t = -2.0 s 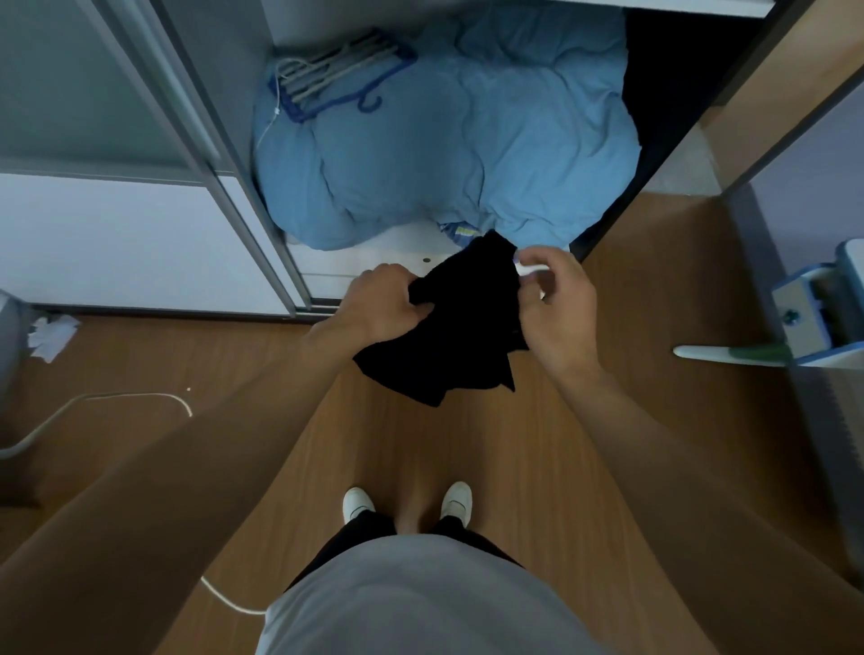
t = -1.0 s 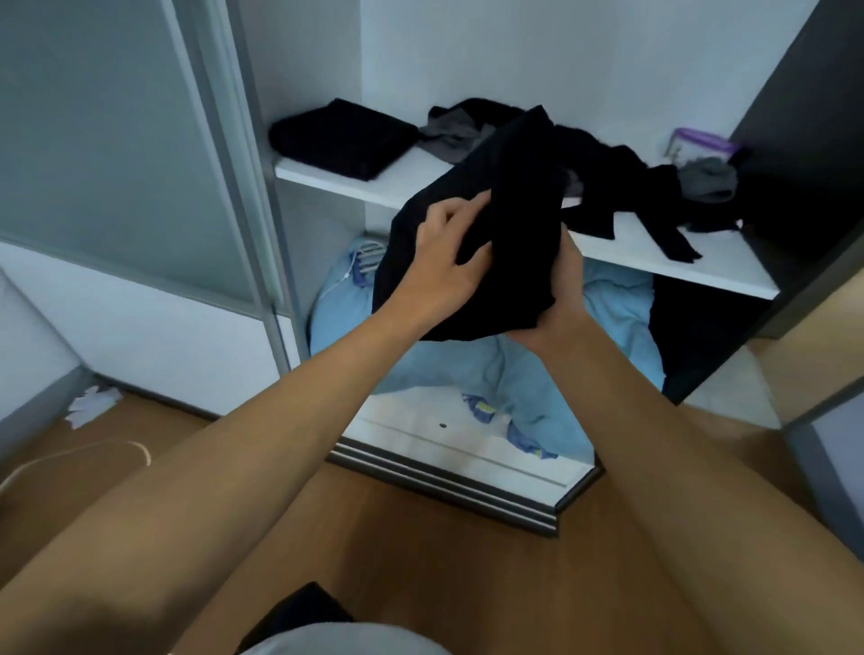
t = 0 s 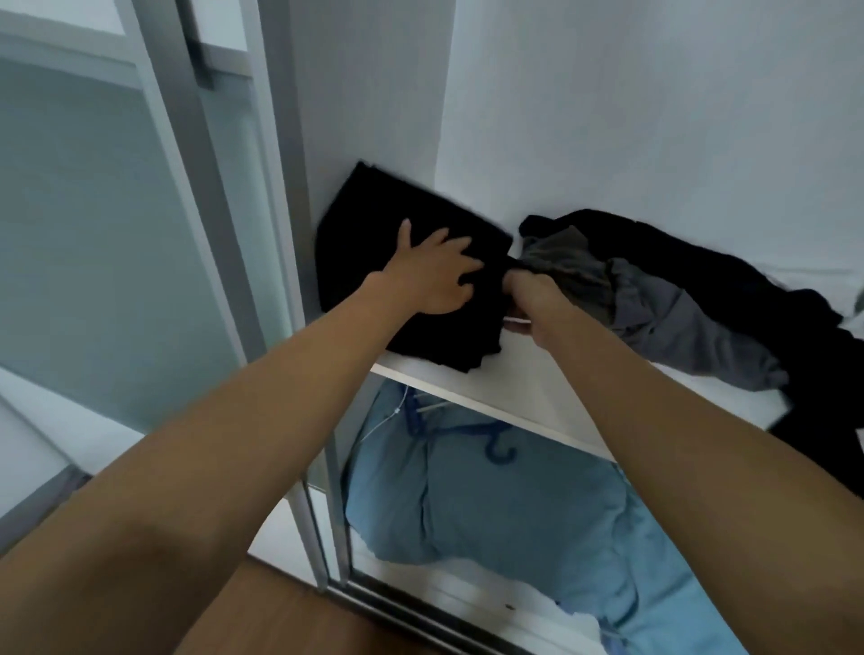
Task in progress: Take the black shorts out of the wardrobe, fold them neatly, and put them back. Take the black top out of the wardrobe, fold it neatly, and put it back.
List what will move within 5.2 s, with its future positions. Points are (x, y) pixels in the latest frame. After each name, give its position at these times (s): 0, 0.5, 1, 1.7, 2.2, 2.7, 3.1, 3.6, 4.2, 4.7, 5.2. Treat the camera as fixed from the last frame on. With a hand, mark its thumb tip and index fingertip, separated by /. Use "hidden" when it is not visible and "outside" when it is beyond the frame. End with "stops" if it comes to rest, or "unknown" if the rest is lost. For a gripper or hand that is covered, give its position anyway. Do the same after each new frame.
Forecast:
black shorts: (412, 257) (413, 289) (411, 276) stops
black top: (736, 290) (736, 290) (736, 290) (706, 344) (706, 350) (657, 397) (595, 466) (616, 525) outside outside outside
gray pants: (655, 311) (655, 311) (645, 302) (650, 322) (677, 306) stops
left hand: (473, 279)/(483, 254) (463, 277)/(460, 255) (570, 269)/(568, 251) (686, 339)/(686, 329) (751, 261)/(749, 274) (707, 356)/(741, 339) (570, 481)/(599, 485) (710, 587)/(731, 600) outside outside outside
right hand: (508, 287)/(501, 288) (478, 278)/(488, 262) (611, 293)/(613, 281) (798, 294)/(785, 290) (828, 385)/outside (821, 381)/(843, 329) (662, 491)/(662, 517) outside outside outside outside

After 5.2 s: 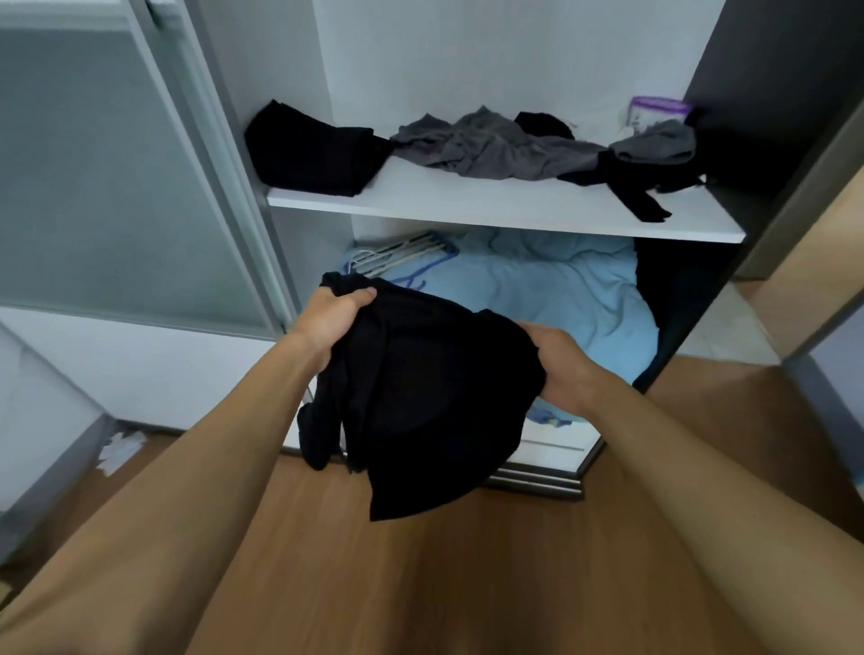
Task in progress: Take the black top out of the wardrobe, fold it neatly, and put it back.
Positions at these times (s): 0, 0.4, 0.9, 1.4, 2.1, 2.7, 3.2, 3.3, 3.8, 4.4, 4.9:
black top: (425, 392) (448, 416) (484, 403) (479, 430) (455, 456) (452, 431) (481, 428) (485, 427) (449, 436) (461, 417) (466, 448)
left hand: (376, 288)/(371, 297) (374, 320)/(379, 308) (410, 336)/(426, 322) (460, 333)/(476, 383) (487, 374)/(477, 391) (431, 320)/(433, 341) (415, 376)/(395, 413) (407, 374)/(404, 417) (423, 369)/(396, 385) (378, 309)/(358, 331) (376, 343)/(350, 358)
right hand: (492, 326)/(479, 336) (488, 342)/(487, 346) (550, 322)/(537, 307) (471, 369)/(455, 362) (496, 396)/(481, 361) (527, 383)/(535, 400) (523, 330)/(548, 344) (534, 327)/(555, 344) (578, 367)/(581, 372) (532, 371)/(540, 386) (526, 410)/(525, 415)

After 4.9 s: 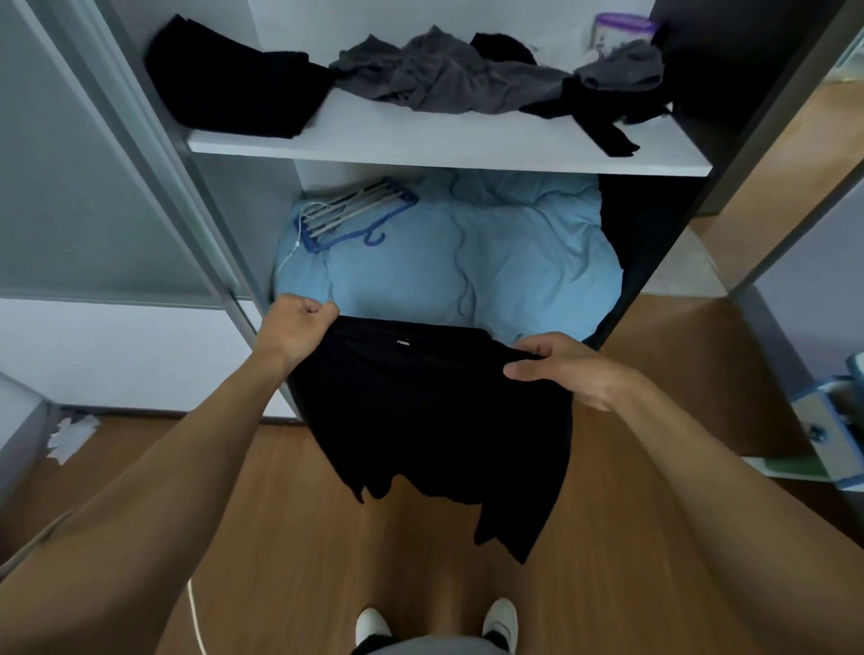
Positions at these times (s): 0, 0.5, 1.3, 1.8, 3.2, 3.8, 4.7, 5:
black top: (439, 412) (441, 436) (458, 458) (451, 460) (466, 430) (418, 437) (405, 437) (404, 457)
left hand: (333, 307)/(305, 327) (397, 404)/(366, 411) (465, 357)/(483, 366) (480, 375)/(472, 399) (403, 469)/(407, 474) (328, 382)/(344, 370) (309, 385)/(345, 374) (309, 406)/(333, 412)
right hand: (500, 367)/(498, 372) (549, 341)/(553, 354) (473, 386)/(466, 381) (470, 402)/(482, 351) (478, 353)/(470, 347) (521, 403)/(486, 389) (452, 390)/(452, 403) (406, 423)/(429, 424)

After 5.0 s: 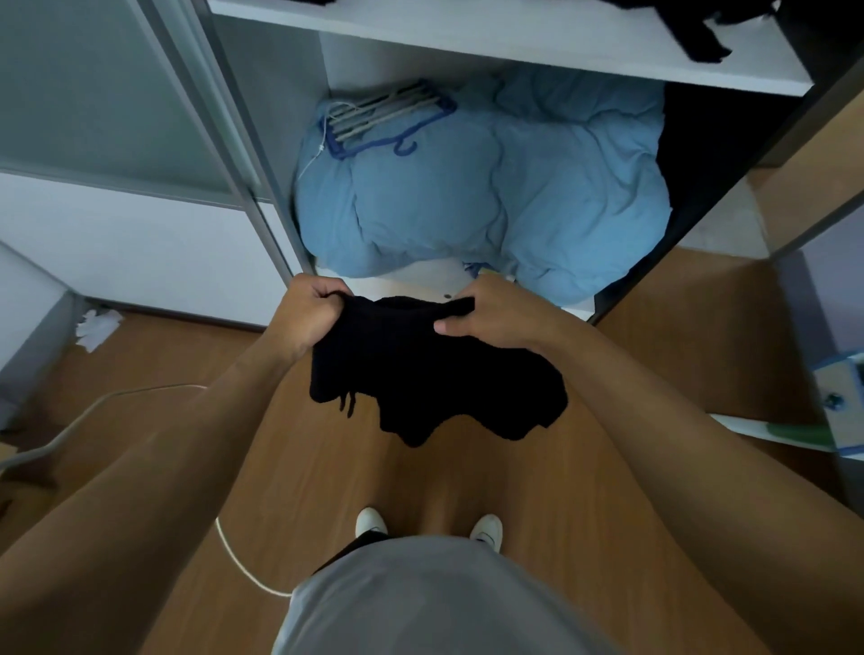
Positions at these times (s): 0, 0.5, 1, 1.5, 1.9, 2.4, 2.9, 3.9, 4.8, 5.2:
black top: (425, 365) (445, 396) (445, 387) (490, 360) (473, 359) (470, 342) (465, 364) (465, 369) (455, 355) (447, 363)
left hand: (332, 307)/(356, 314) (349, 345)/(367, 353) (402, 340)/(413, 338) (458, 360)/(467, 363) (464, 283)/(474, 295) (432, 275)/(440, 291) (464, 264)/(475, 294) (448, 289)/(465, 307) (396, 323)/(416, 278) (409, 342)/(398, 275)
right hand: (433, 329)/(455, 335) (449, 346)/(454, 344) (448, 332)/(436, 324) (477, 277)/(474, 276) (536, 298)/(495, 331) (534, 308)/(530, 331) (490, 343)/(487, 322) (501, 316)/(496, 310) (527, 338)/(505, 315) (494, 347)/(502, 347)

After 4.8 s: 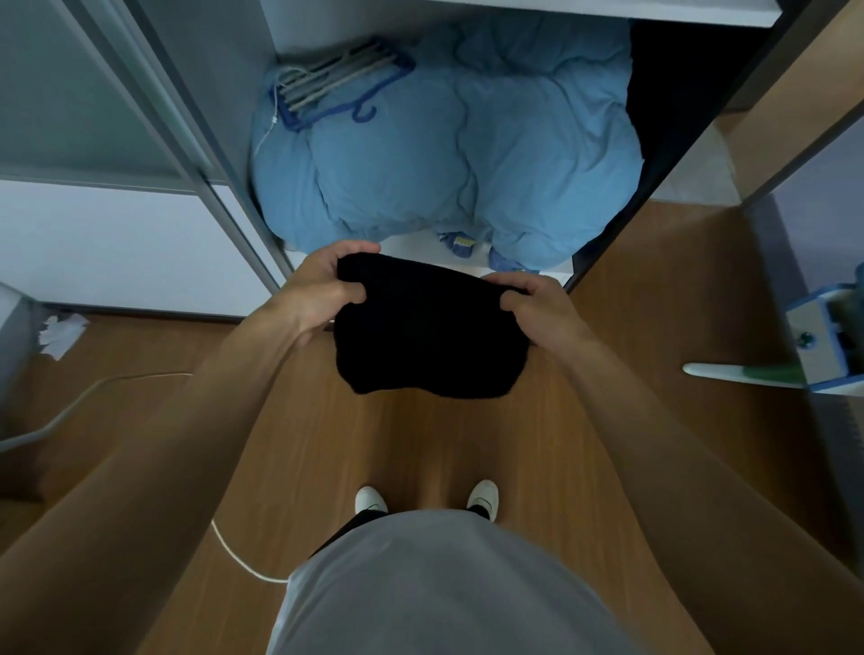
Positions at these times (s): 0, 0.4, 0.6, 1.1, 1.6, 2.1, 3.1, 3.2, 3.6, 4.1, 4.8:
black top: (429, 328) (423, 338) (413, 326) (440, 307) (395, 330) (392, 337) (343, 282) (343, 259) (377, 73) outside outside
left hand: (364, 301)/(382, 252) (381, 320)/(363, 250) (358, 312)/(360, 267) (364, 244)/(367, 243) (349, 231)/(358, 252) (324, 356)/(340, 322) (274, 250)/(281, 185) (299, 236)/(294, 155) (317, 22)/(302, 1) outside outside
right hand: (501, 304)/(477, 283) (469, 317)/(477, 316) (456, 300)/(482, 306) (473, 238)/(480, 244) (439, 305)/(443, 291) (402, 252)/(380, 275) (363, 261)/(383, 248) (398, 283)/(404, 238) (479, 26)/(464, 22) outside outside

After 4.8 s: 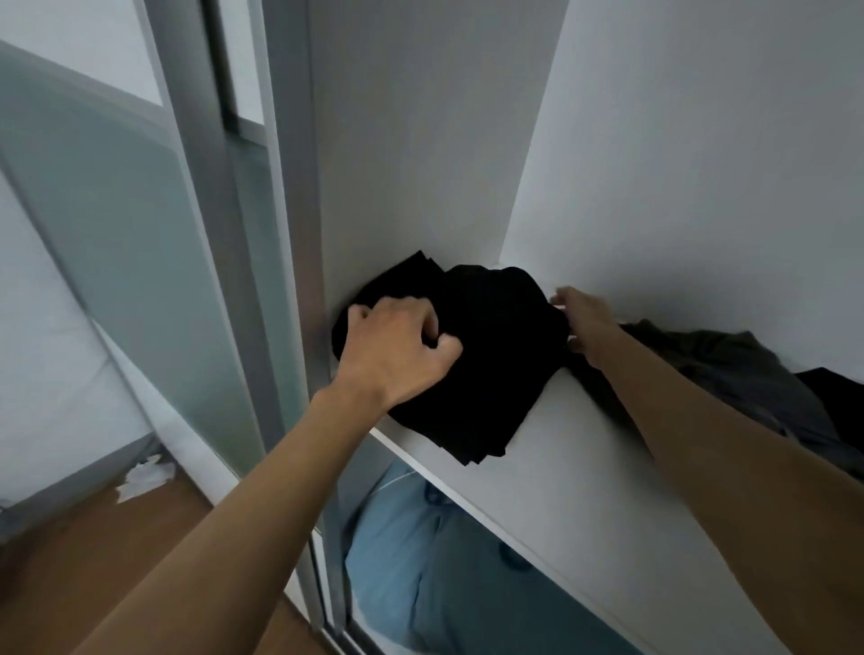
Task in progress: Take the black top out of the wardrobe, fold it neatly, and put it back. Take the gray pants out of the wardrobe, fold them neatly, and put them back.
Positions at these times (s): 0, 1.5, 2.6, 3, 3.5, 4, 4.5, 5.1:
black top: (473, 351) (442, 344) stops
gray pants: (736, 385) (771, 453) (722, 578) outside outside outside hidden hidden
left hand: (447, 337)/(431, 341) (695, 463)/(694, 430) (654, 615)/(640, 534) (627, 640)/(650, 597) outside outside unknown
right hand: (554, 297)/(547, 311) (775, 503)/(801, 458) (728, 635)/(749, 624) outside outside outside unknown

